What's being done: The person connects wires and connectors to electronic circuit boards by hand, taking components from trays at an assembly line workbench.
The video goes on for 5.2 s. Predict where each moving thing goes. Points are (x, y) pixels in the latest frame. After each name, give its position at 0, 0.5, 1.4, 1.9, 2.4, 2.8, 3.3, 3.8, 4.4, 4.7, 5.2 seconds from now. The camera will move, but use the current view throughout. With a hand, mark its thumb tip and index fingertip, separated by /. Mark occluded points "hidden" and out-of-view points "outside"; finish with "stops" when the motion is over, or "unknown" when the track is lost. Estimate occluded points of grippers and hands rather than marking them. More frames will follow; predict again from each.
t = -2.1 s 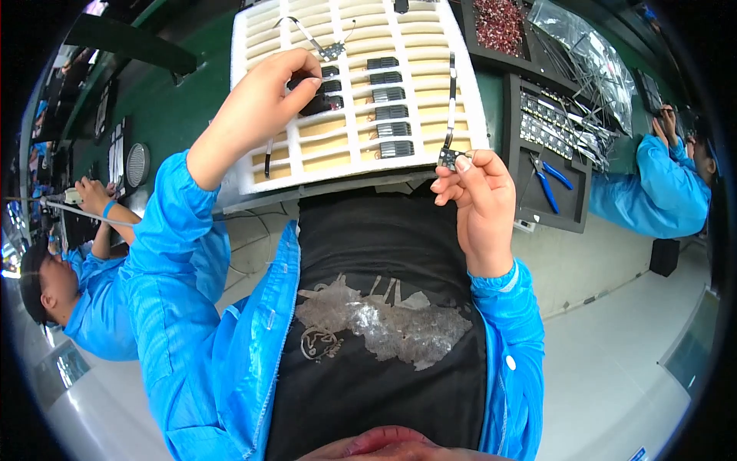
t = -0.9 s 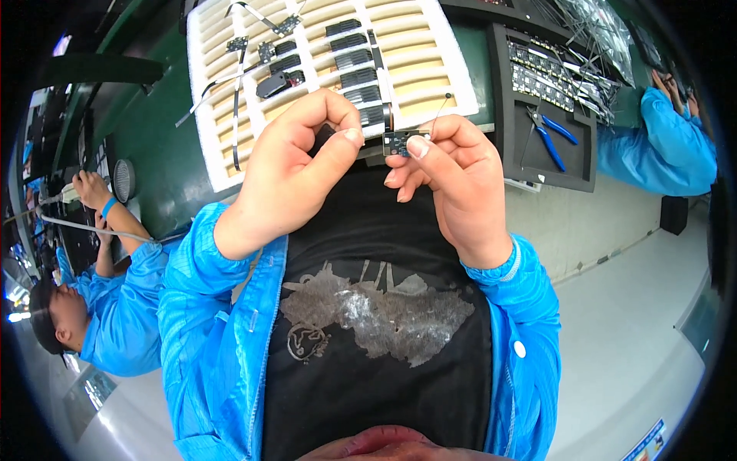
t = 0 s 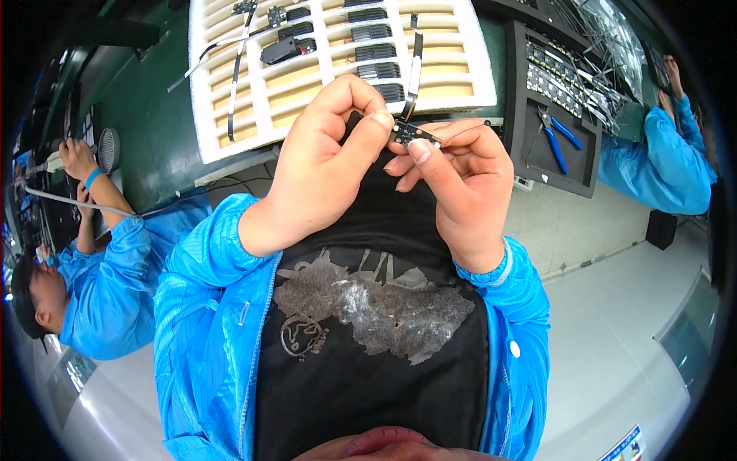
small circuit board with ribbon cable: (409, 134) (410, 135) (404, 136) (401, 143) (404, 151) (406, 146) outside outside outside stops
black speaker module with wires: (351, 122) (354, 129) (355, 125) (351, 138) (356, 136) (349, 141) hidden hidden outside stops
left hand: (390, 112)/(384, 123) (385, 125)/(381, 127) (378, 122)/(377, 127) (372, 135)/(370, 131) (382, 146)/(377, 145) (385, 154)/(379, 146) outside outside (257, 33)/(252, 20) (264, 38)/(256, 30) (271, 47)/(264, 32)
right hand: (416, 147)/(429, 137) (417, 149)/(430, 139) (411, 148)/(424, 144) (410, 152)/(422, 145) (412, 155)/(422, 155) (412, 154)/(418, 148) (423, 144)/(427, 135) (433, 142)/(435, 141) (337, 6)/outside outside outside

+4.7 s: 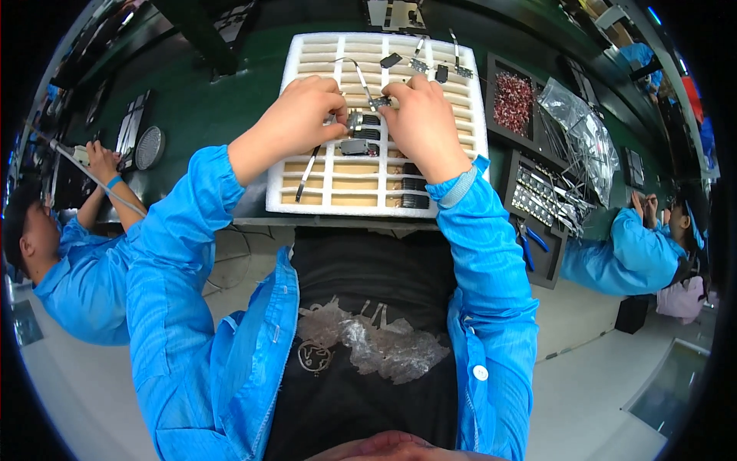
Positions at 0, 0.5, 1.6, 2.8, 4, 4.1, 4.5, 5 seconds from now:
small circuit board with ribbon cable: (381, 103) (400, 109) (427, 173) (430, 208) (418, 213) stops
black speaker module with wires: (354, 146) hidden (358, 149) (379, 191) (379, 198) (379, 198) (379, 196) hidden
left hand: (339, 127)/(335, 118) (349, 140)/(348, 127) (352, 152)/(356, 143) (404, 193)/(407, 198) (406, 199)/(405, 198) (407, 199)/(405, 197) (406, 201)/(406, 197) (388, 206)/(401, 201)
right hand: (388, 110)/(391, 96) (406, 119)/(414, 114) (433, 181)/(437, 172) (435, 216)/(439, 203) (420, 226)/(428, 213) (420, 226)/(428, 212) (421, 224)/(430, 209) (423, 221)/(425, 209)

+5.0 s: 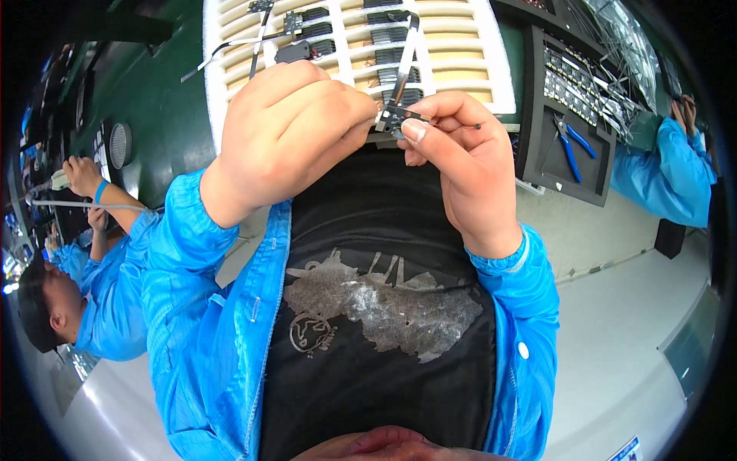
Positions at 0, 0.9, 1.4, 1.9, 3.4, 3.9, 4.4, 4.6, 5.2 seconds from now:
small circuit board with ribbon cable: (396, 119) (390, 146) (383, 149) (373, 149) (377, 152) (376, 157) (375, 86) outside outside
black speaker module with wires: hidden hidden hidden hidden (316, 135) (317, 138) (287, 67) outside outside
left hand: (354, 116)/(365, 105) (324, 145)/(360, 126) (314, 149)/(349, 131) (314, 147)/(341, 130) (351, 147)/(346, 141) (354, 157)/(348, 150) (343, 78)/(325, 74) outside outside
right hand: (411, 128)/(413, 109) (403, 140)/(400, 144) (388, 147)/(387, 152) (385, 147)/(383, 153) (384, 162)/(388, 147) (386, 161)/(387, 148) (401, 151)/(399, 113) (423, 143)/(425, 136) (446, 133)/(450, 131)

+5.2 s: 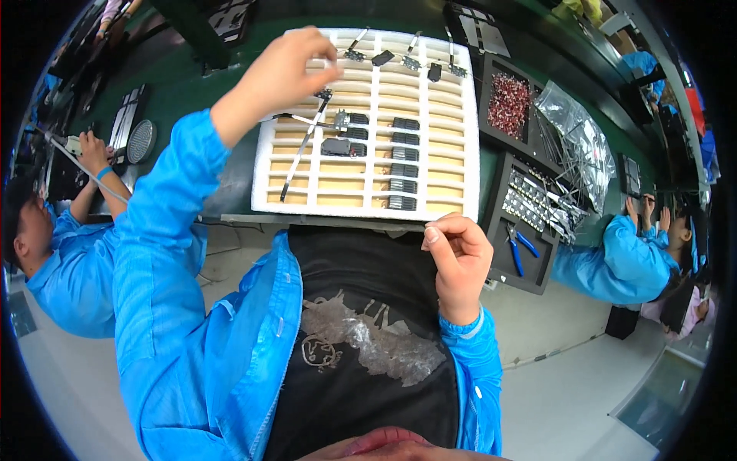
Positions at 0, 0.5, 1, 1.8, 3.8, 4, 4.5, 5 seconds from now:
small circuit board with ribbon cable: (411, 63) (411, 63) (411, 63) (411, 63) (417, 19) (417, 12) hidden hidden
small circuit board with ribbon cable: (342, 120) (340, 121) (359, 136) (421, 171) hidden (456, 188) (456, 171) (452, 176)
black speaker module with wires: (382, 58) (382, 58) (382, 58) (382, 58) (401, 28) (407, 25) hidden hidden
black speaker module with wires: (342, 51) (322, 45) stops
black speaker module with wires: (335, 148) (335, 148) (335, 148) (333, 151) hidden hidden hidden (406, 134)
left hand: (333, 73)/(328, 62) (317, 127)/(308, 120) (332, 133)/(336, 122) (336, 159)/(335, 143) (410, 13)/(402, 13) outside (426, 110)/(427, 116) (425, 155)/(428, 149)
right hand: (429, 230)/(431, 229) (398, 152)/(402, 145) (367, 147)/(373, 120) (423, 174)/(424, 169) unknown

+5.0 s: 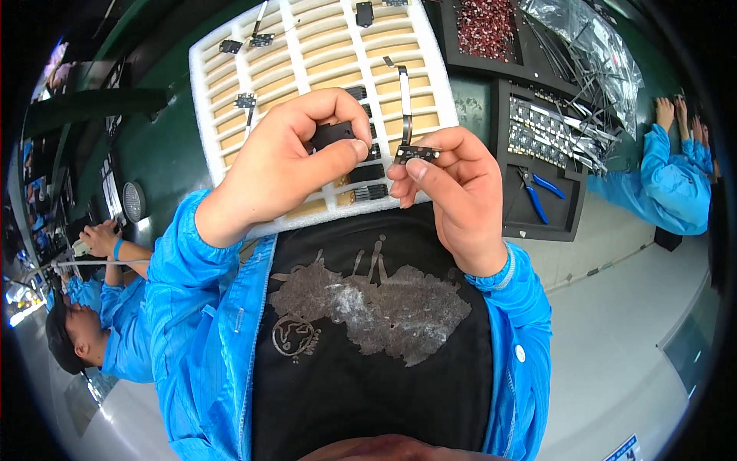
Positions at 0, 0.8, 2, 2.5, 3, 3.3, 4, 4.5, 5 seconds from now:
small circuit board with ribbon cable: (416, 153) (415, 154) (407, 166) (392, 173) (389, 178) (390, 181) (342, 176) (333, 179) (330, 178)
black speaker module with wires: (332, 135) (316, 151) (335, 167) (337, 180) (335, 180) (334, 178) (285, 171) (280, 175) (279, 173)
thin red wire with connector: hidden hidden hidden hidden hidden hidden hidden (500, 58) (524, 46)
left hand: (364, 152)/(366, 142) (347, 142)/(357, 151) (356, 169)/(363, 168) (349, 180)/(354, 175) (347, 178)/(347, 173) (353, 184)/(348, 181) (329, 175)/(308, 181) (313, 173)/(300, 182) (313, 171)/(302, 181)
right hand: (415, 164)/(416, 147) (414, 166)/(415, 147) (406, 176)/(407, 157) (392, 185)/(394, 166) (391, 190)/(391, 181) (392, 192)/(392, 183) (388, 162)/(399, 135) (507, 66)/(512, 62) (525, 47)/(528, 50)

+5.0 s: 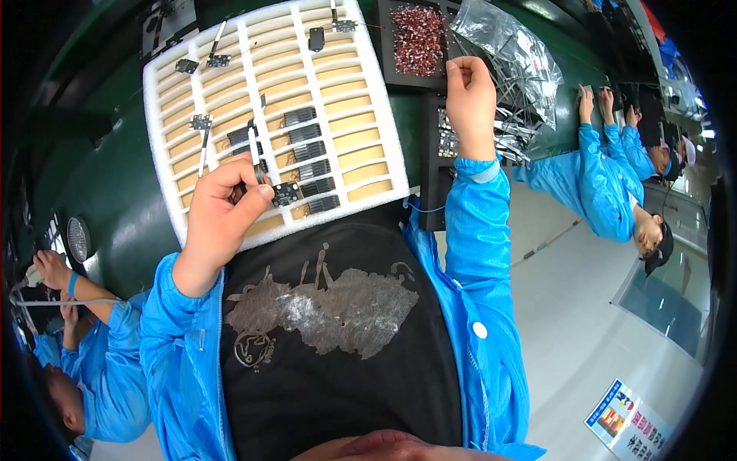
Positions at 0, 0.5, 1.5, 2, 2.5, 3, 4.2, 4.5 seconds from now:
small circuit board with ribbon cable: (286, 194) (304, 193) (314, 220) (299, 204) stops
black speaker module with wires: (238, 192) (251, 191) (264, 223) (247, 204) (249, 202) (250, 204) stops
thin red wire with connector: (450, 62) (329, 165) (292, 197) (312, 179) (318, 191) stops
left hand: (270, 189)/(260, 199) (288, 190)/(276, 196) (294, 225)/(278, 214) (281, 205)/(270, 204) (283, 200)/(268, 205) (282, 201)/(264, 206) stops
right hand: (450, 63)/(453, 65) (335, 167)/(334, 163) (305, 207)/(302, 198) (325, 182)/(324, 177) (323, 194)/(324, 188) (323, 199)/(325, 191) (325, 195)/(323, 194) (329, 191)/(324, 189)

